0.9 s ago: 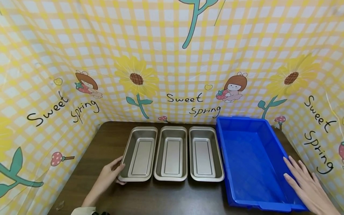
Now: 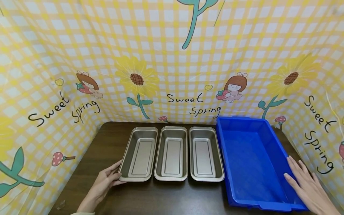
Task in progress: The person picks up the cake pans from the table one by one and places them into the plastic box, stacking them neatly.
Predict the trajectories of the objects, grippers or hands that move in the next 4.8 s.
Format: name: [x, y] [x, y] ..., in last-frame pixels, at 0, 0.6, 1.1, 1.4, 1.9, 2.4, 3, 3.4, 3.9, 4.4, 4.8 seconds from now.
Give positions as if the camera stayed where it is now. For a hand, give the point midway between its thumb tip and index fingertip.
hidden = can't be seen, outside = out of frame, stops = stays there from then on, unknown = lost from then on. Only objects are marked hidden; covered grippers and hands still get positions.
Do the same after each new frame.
metal loaf cake pan: [139, 154] [137, 148] [152, 139] [170, 138] [208, 143] [237, 145] [257, 148] [258, 151] [259, 155] stops
left hand: [117, 165] [114, 160] [130, 151] [147, 149] [183, 151] [211, 154] [238, 158] [239, 163] [239, 166] unknown

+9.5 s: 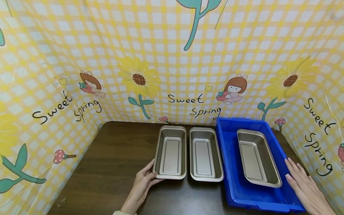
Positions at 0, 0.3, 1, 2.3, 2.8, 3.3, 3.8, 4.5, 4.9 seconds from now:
metal loaf cake pan: [171, 152] [171, 150] [180, 144] [231, 141] [246, 145] [257, 151] [262, 154] [260, 154] [259, 156]
left hand: [151, 165] [151, 162] [159, 156] [208, 150] [223, 153] [235, 158] [242, 161] [241, 165] [243, 169]

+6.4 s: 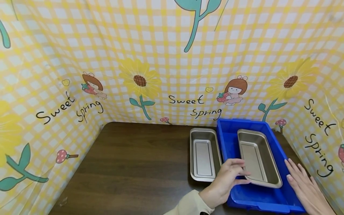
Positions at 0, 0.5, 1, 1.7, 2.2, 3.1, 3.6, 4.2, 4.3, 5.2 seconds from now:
left hand: [237, 164] [223, 163] [210, 165] [194, 167] [185, 168] [186, 170] [186, 168] [187, 167] stops

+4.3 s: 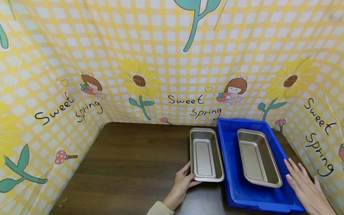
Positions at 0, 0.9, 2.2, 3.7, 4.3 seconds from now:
metal loaf cake pan: [206, 155] [206, 154] [219, 143] [256, 150] [262, 152]
left hand: [187, 167] [187, 165] [197, 154] [236, 158] [242, 161]

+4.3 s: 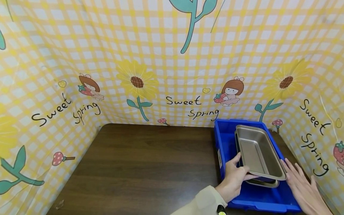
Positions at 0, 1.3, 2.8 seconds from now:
metal loaf cake pan: [259, 152] [257, 155] [255, 158]
left hand: [239, 161] [237, 164] [224, 154]

